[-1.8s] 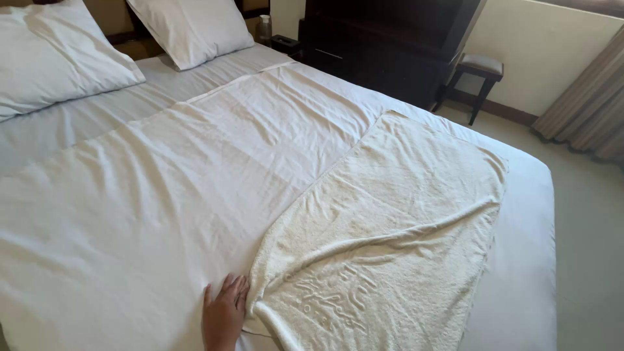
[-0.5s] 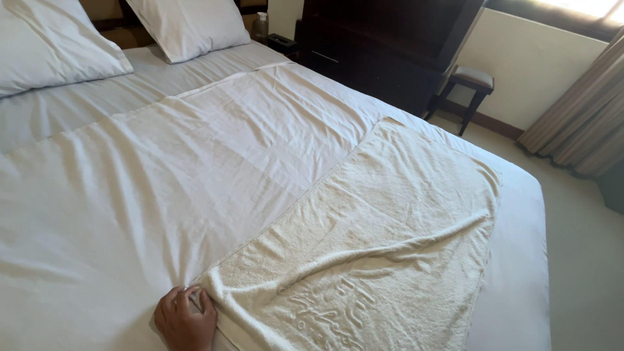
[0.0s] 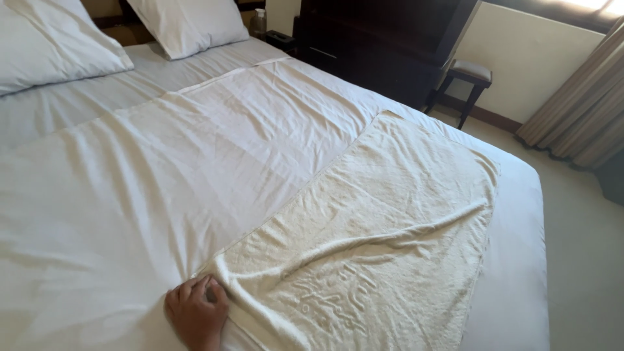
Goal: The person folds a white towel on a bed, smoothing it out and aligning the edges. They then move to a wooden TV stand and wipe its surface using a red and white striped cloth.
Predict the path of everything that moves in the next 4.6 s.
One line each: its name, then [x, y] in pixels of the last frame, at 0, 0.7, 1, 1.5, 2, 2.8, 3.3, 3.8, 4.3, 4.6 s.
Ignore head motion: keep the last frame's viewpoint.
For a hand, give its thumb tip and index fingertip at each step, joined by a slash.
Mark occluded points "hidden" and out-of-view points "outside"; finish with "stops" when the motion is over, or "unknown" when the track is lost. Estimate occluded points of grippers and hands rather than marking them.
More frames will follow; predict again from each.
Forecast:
white embossed towel: [380, 229] [394, 254] [418, 275] [423, 254] [416, 247] [492, 328] [509, 343] outside outside outside
left hand: [211, 281]/[207, 279] [279, 346]/[239, 318] outside/[252, 322] outside/[248, 327] [277, 350]/[244, 327] outside outside outside outside outside

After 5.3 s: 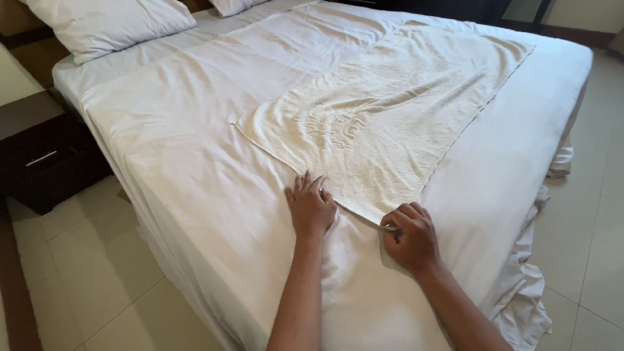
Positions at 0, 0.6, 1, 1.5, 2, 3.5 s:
white embossed towel: [378, 98] [385, 99] [401, 99] [378, 97] [363, 95] [344, 81]
left hand: [324, 192]/[323, 177] [328, 190]/[318, 173] [332, 190]/[322, 173] [326, 192]/[316, 174] [320, 195]/[308, 175] [235, 133]/[220, 119]
right hand: [392, 229]/[388, 226] [396, 227]/[391, 213] [387, 234]/[387, 225] [384, 234]/[382, 228] [372, 231]/[372, 229] [363, 230]/[363, 229]

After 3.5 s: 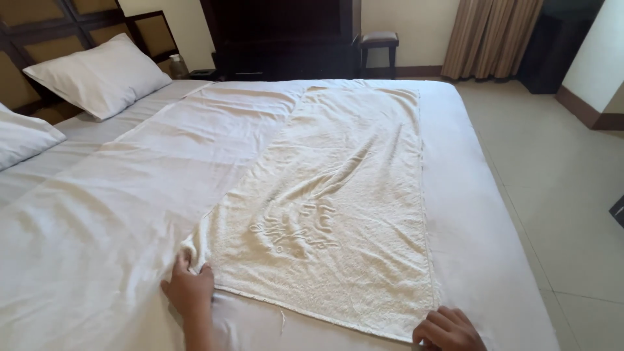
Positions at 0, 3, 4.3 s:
white embossed towel: [330, 174] [341, 180] [321, 187]
left hand: [206, 264]/[179, 253] [181, 274]/[163, 254] outside/[340, 322]
right hand: [420, 338]/[420, 336] outside/[454, 349] outside/[394, 348]

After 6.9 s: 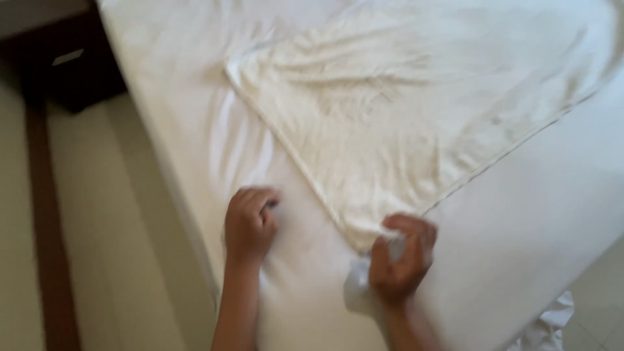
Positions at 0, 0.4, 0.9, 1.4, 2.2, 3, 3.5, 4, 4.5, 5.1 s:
white embossed towel: [444, 63] [431, 75] [432, 78] stops
left hand: [260, 208]/[273, 200] [296, 262]/[279, 227] [308, 261]/[282, 234] [297, 262]/[287, 233] [306, 257]/[292, 227] [297, 248]/[287, 224] [287, 239]/[275, 217] [349, 242]/[332, 214] [369, 118]/[348, 95] [360, 115]/[341, 89]
right hand: [384, 238]/[387, 227] [371, 247]/[365, 237] [354, 245]/[351, 246] [365, 286]/[359, 268] [495, 214]/[493, 208] [508, 226]/[510, 220] [516, 232]/[517, 225] [504, 223]/[499, 221] [425, 103]/[423, 87] [378, 95]/[376, 68]

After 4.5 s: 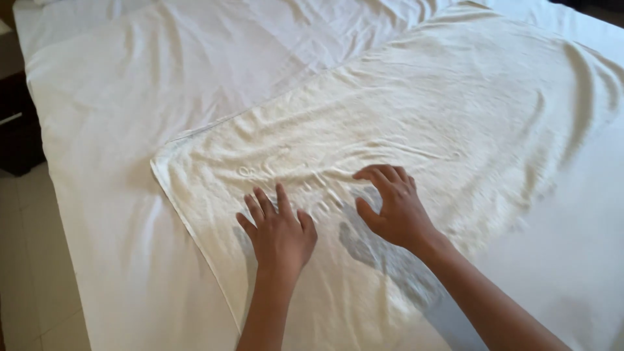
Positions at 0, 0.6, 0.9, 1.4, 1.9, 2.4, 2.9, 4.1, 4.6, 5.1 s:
white embossed towel: [400, 146] [400, 146] [400, 146] [400, 146] [400, 146] [400, 146] [439, 124] [466, 134] [489, 127] [508, 131]
left hand: [300, 213]/[275, 184] [291, 206]/[268, 174] [299, 200]/[265, 177] [299, 194]/[257, 176] [315, 204]/[283, 187] [368, 273]/[341, 258] [420, 278]/[387, 260] [421, 291]/[392, 273] [423, 290]/[394, 274] [393, 282]/[358, 268]
right hand: [361, 203]/[358, 181] [311, 180]/[308, 146] [309, 182]/[306, 144] [307, 180]/[313, 137] [323, 184]/[324, 146] [507, 182]/[495, 159] [530, 177]/[522, 164] [548, 172]/[542, 166] [560, 172]/[555, 168] [581, 180]/[575, 178]

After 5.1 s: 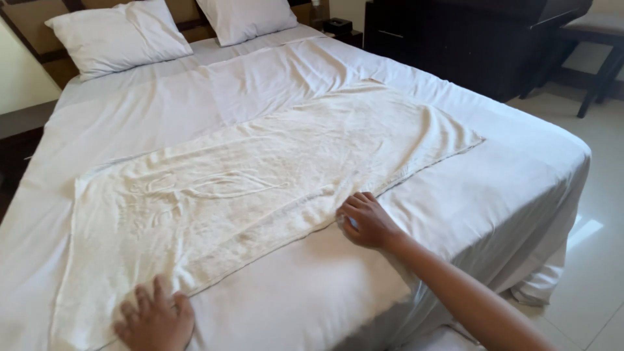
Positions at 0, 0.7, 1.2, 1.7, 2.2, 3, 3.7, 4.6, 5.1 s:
white embossed towel: [268, 171] [294, 145] [297, 145] [287, 161] [288, 150] [256, 183] [250, 164] [247, 170] [269, 166]
left hand: [180, 294]/[157, 279] [399, 178]/[389, 159] [423, 165]/[413, 149] [413, 164]/[404, 153] [252, 217]/[238, 202] [150, 315]/[137, 296] [129, 311]/[132, 298] [119, 300]/[88, 294] [167, 308]/[150, 286]
right hand: [346, 216]/[342, 214] [468, 132]/[461, 130] [487, 130]/[479, 125] [501, 135]/[494, 134] [379, 160]/[380, 148] [282, 250]/[273, 240] [271, 243]/[270, 241] [170, 311]/[163, 283] [289, 260]/[281, 231]

